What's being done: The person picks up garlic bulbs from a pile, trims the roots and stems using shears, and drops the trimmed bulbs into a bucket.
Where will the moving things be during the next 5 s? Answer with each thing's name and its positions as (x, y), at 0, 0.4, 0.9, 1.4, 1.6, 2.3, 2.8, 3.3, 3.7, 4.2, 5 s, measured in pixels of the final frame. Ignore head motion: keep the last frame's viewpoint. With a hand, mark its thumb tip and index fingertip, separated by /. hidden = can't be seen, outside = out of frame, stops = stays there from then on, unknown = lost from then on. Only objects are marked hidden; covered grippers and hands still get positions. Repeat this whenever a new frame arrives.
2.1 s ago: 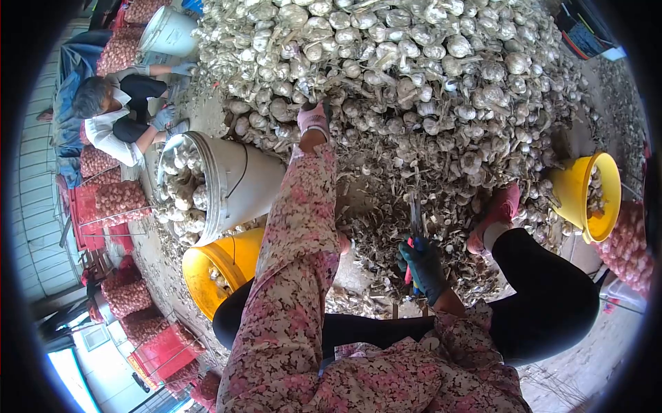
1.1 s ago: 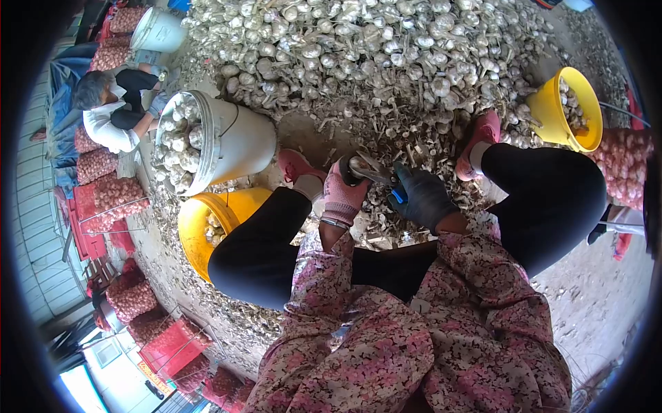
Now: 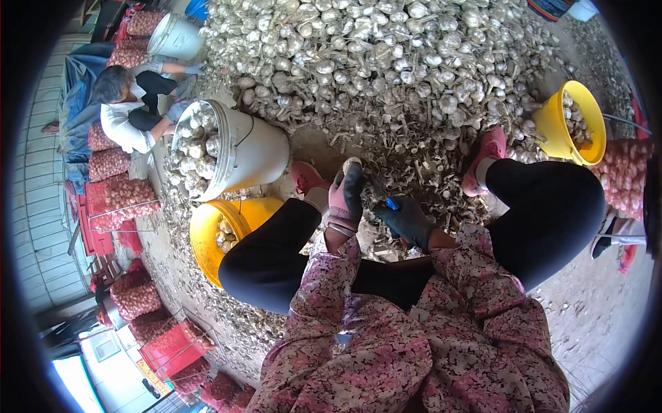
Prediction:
shears with red and blue handles: (386, 198) (382, 189) (404, 177) (396, 184) (403, 181) (401, 170) (400, 184) (392, 188) (392, 188) (399, 198) (399, 189)
garlic bulb: (353, 166) (351, 164) (316, 168) hidden hidden hidden hidden hidden hidden hidden hidden
garlic bulb: hidden hidden hidden hidden (329, 113) (339, 113) (372, 166) (356, 160) (362, 162) (372, 175) (269, 155)
left hand: (358, 172)/(361, 169) (350, 167)/(362, 161) (311, 170)/(320, 168) (295, 128)/(294, 121) (337, 116)/(327, 107) (334, 116)/(343, 111) (364, 168)/(387, 166) (363, 172)/(357, 157) (371, 176)/(356, 157) (384, 187)/(368, 162) (294, 152)/(290, 145)
right hand: (377, 213)/(381, 213) (379, 203)/(389, 184) (390, 186)/(391, 193) (390, 176)/(383, 190) (389, 180)/(391, 183) (387, 177)/(399, 166) (389, 196)/(394, 184) (391, 198)/(404, 173) (389, 201)/(403, 171) (398, 211)/(409, 190) (390, 203)/(398, 204)

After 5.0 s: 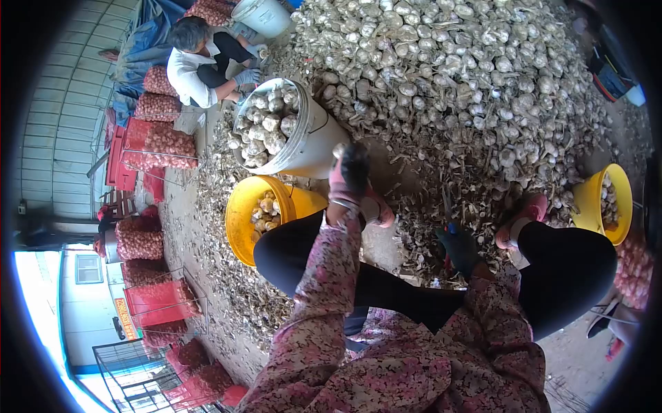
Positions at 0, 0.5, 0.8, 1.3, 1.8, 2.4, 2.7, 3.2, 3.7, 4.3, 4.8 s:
shears with red and blue handles: (450, 221) (478, 194) (473, 199) (467, 204) (451, 214) (448, 220) (451, 230) (456, 225) (462, 218) (477, 205) (454, 214)
garlic bulb: hidden hidden hidden (433, 128) (427, 177) (430, 192) (433, 207) (384, 168) hidden hidden hidden
garlic bulb: hidden hidden hidden hidden hidden hidden hidden hidden hidden (449, 162) (430, 188)
left hand: (366, 158)/(363, 150) (395, 156)/(398, 150) (440, 126)/(441, 133) (432, 122)/(436, 127) (422, 176)/(432, 176) (438, 202)/(429, 184) (442, 218)/(428, 197) (388, 166)/(391, 167) (334, 116)/(347, 112) (454, 168)/(447, 162) (435, 200)/(430, 177)
right hand: (439, 231)/(445, 234) (466, 198)/(461, 203) (462, 198)/(460, 205) (456, 203)/(465, 203) (445, 220)/(452, 219) (446, 233)/(465, 214) (451, 240)/(461, 233) (443, 230)/(443, 231) (453, 217)/(451, 220) (467, 203)/(466, 208) (454, 227)/(471, 202)

